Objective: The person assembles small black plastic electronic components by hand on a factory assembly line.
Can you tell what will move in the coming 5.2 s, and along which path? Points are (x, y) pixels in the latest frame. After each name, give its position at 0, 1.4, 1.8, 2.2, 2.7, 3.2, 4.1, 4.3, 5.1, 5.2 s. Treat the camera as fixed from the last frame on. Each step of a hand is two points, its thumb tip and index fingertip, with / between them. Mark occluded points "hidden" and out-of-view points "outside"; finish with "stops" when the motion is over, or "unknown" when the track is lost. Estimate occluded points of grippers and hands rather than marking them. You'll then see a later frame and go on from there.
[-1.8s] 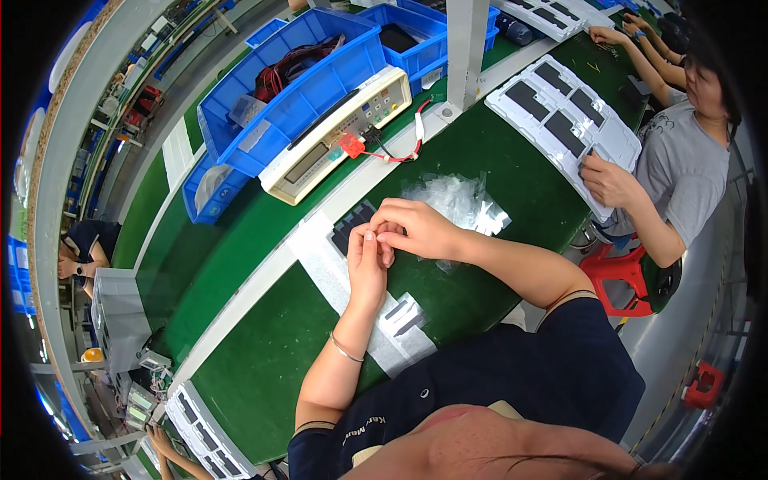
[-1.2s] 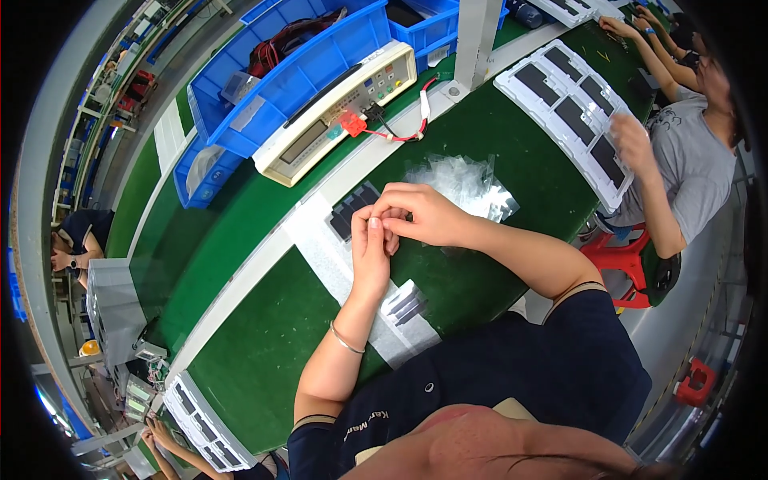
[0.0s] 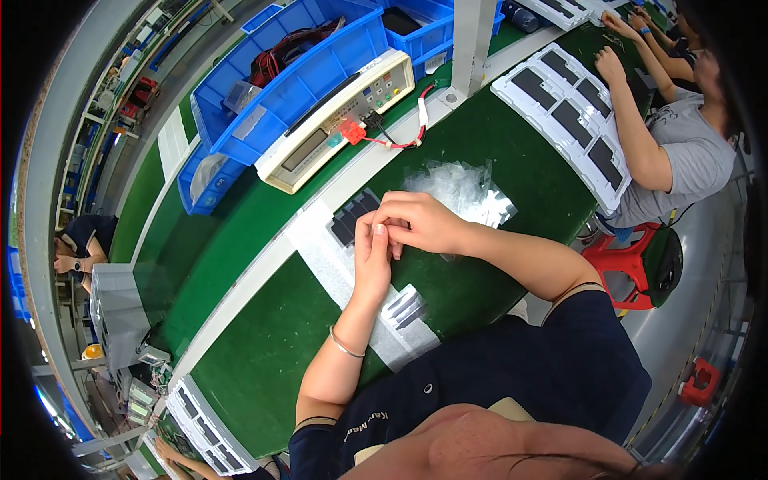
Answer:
right hand: (386, 229)/(381, 224) (395, 210)/(392, 207) (391, 214)/(388, 208) (393, 212)/(389, 205) (389, 214)/(389, 206) (388, 213)/(391, 207) (389, 221)/(397, 215) (390, 221)/(401, 216) (397, 214)/(399, 210) (402, 204)/(405, 200)

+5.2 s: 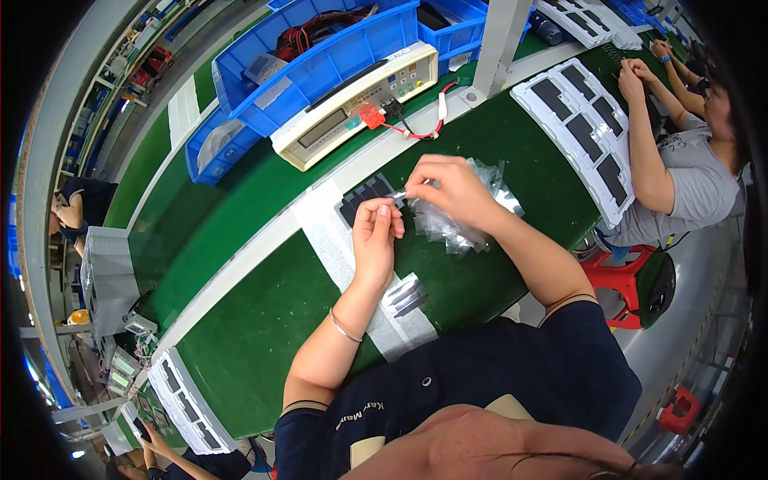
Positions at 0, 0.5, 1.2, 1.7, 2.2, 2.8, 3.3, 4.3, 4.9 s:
white plastic tray: (582, 133) (582, 133) (582, 133) (582, 133) (584, 123) (591, 156) (575, 190) (281, 281) (247, 256)
black L-shaped battery: (612, 179) (612, 179) (612, 179) (612, 179) (612, 179) (617, 211) (617, 253) (340, 252) (285, 224)
small clear film strip: (398, 197) (436, 129) (441, 164) hidden hidden hidden hidden hidden hidden
left hand: (385, 205)/(388, 207) (385, 199)/(387, 201) (389, 191)/(391, 194) (385, 189)/(390, 193) (416, 206)/(413, 211) (412, 210)/(413, 214) (423, 211)/(431, 205) (277, 379)/(257, 362) (239, 338)/(230, 335)
right hand: (414, 192)/(416, 189) (455, 130)/(456, 127) (449, 166)/(454, 162) (439, 171)/(448, 162) (628, 200)/(628, 201) (614, 236)/(624, 215) (616, 287)/(612, 256) (382, 264)/(348, 220) (314, 229)/(319, 201)

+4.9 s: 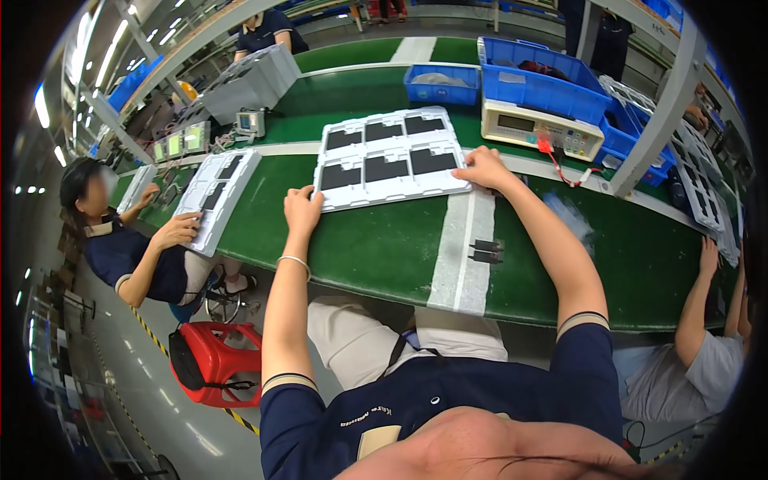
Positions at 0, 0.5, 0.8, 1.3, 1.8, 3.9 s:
black adhesive strip on clear backing: (486, 246) (486, 246) (486, 246) (486, 246) (486, 246) (473, 258)
left hand: (319, 194)/(312, 188) (319, 188)/(311, 185) (411, 210)/(412, 182) (465, 280)/(486, 252) (459, 273)/(476, 251) (480, 250)/(486, 242)
right hand: (453, 176)/(468, 168) (462, 215)/(454, 188) (484, 245)/(477, 218) (516, 214)/(513, 209) (498, 240)/(498, 219) (544, 177)/(544, 175)

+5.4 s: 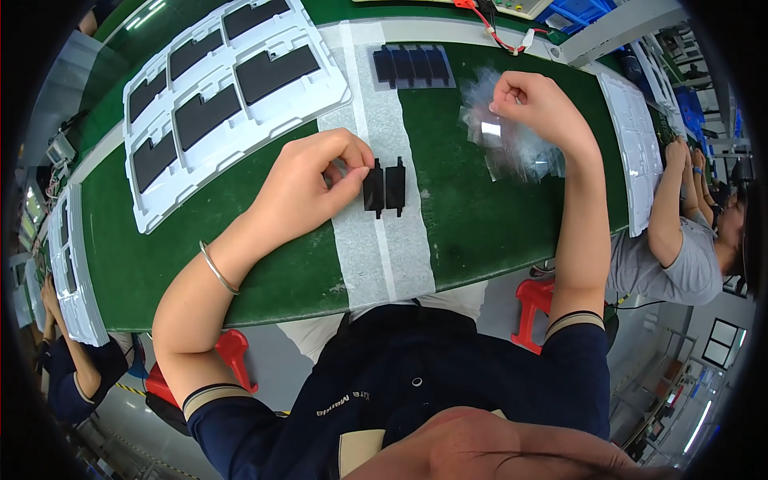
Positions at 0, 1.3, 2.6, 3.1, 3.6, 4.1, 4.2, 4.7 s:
black L-shaped battery: (276, 73) (377, 179) (392, 218) (383, 204) (450, 173) (446, 207) (445, 208) (438, 217)
black adhesive strip on clear backing: (374, 188) hidden hidden hidden (375, 191) (370, 209) (372, 210) (376, 214)
left hand: (354, 179)/(350, 168) (346, 150)/(342, 126) (373, 211)/(398, 227) (360, 199)/(393, 196) (361, 242)/(376, 211) (353, 270)/(374, 226) (355, 268)/(374, 228) (359, 261)/(374, 235)
right hand: (496, 106)/(503, 98) (419, 172)/(423, 166) (417, 174)/(403, 161) (411, 208)/(383, 144) (462, 201)/(467, 196) (469, 271)/(437, 200) (473, 268)/(436, 188) (458, 274)/(425, 207)

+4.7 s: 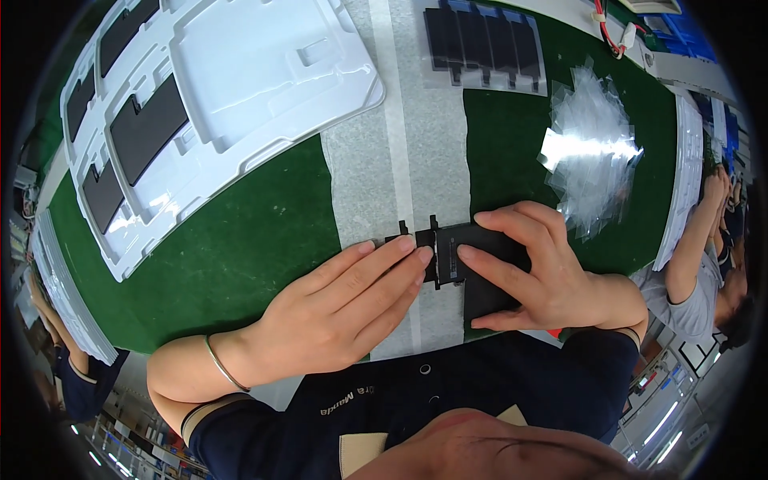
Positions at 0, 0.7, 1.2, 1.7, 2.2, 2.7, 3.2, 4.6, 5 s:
black L-shaped battery: (482, 264) (483, 265) (483, 267) (485, 267) (486, 264) (482, 256) (506, 294) (363, 361) (370, 364)
black adhesive strip with tabs: (432, 254) (434, 254) (434, 254) (434, 254) (437, 252) (429, 246) (461, 260) (375, 331) (387, 341)
black adhesive strip on clear backing: (406, 245) (407, 246) (407, 247) (407, 247) (410, 244) (405, 235) (443, 249) (467, 247) (467, 247)
left hand: (383, 309)/(403, 280) (386, 309)/(405, 283) (387, 309)/(406, 283) (385, 310)/(404, 284) (386, 311)/(406, 279) (383, 300)/(408, 269) (407, 334)/(434, 370) (335, 364)/(272, 325) (344, 369)/(334, 358)

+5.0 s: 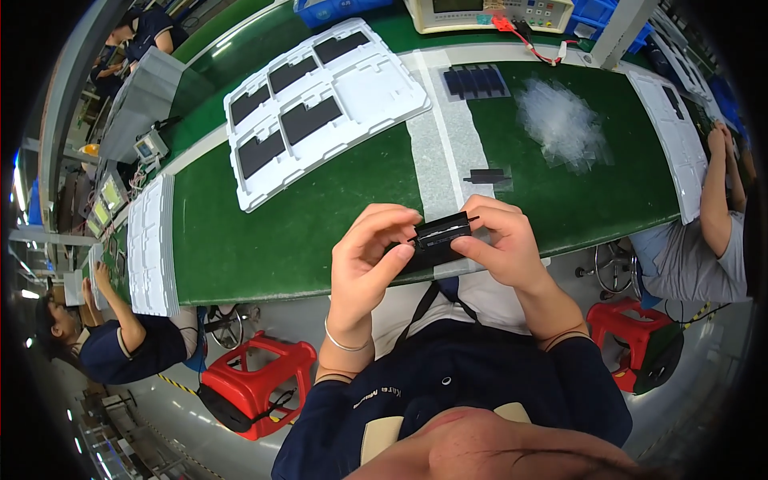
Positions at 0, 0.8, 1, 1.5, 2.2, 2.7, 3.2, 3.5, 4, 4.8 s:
black L-shaped battery: (430, 248) (447, 247) (449, 249) (450, 251) (459, 239) (453, 232) (452, 227) (446, 226) (451, 222) (444, 241)
black adhesive strip with tabs: (442, 224) (461, 229) (463, 231) (469, 239) (472, 237) (476, 236) (484, 235) (475, 235) (480, 225) (453, 222)
left hand: (410, 246)/(404, 215) (429, 246)/(435, 234) (433, 244)/(437, 236) (441, 246)/(443, 239) (442, 235)/(439, 226) (448, 235)/(448, 228) (465, 230)/(466, 222) (457, 231)/(456, 220) (466, 257)/(439, 214) (431, 254)/(403, 220)
right hand: (453, 245)/(463, 239) (468, 247)/(478, 241) (469, 248)/(480, 243) (469, 254)/(475, 242) (463, 246)/(468, 231) (466, 243)/(474, 228) (461, 242)/(476, 235) (456, 238)/(475, 237) (465, 230)/(482, 226) (482, 221)/(486, 211)

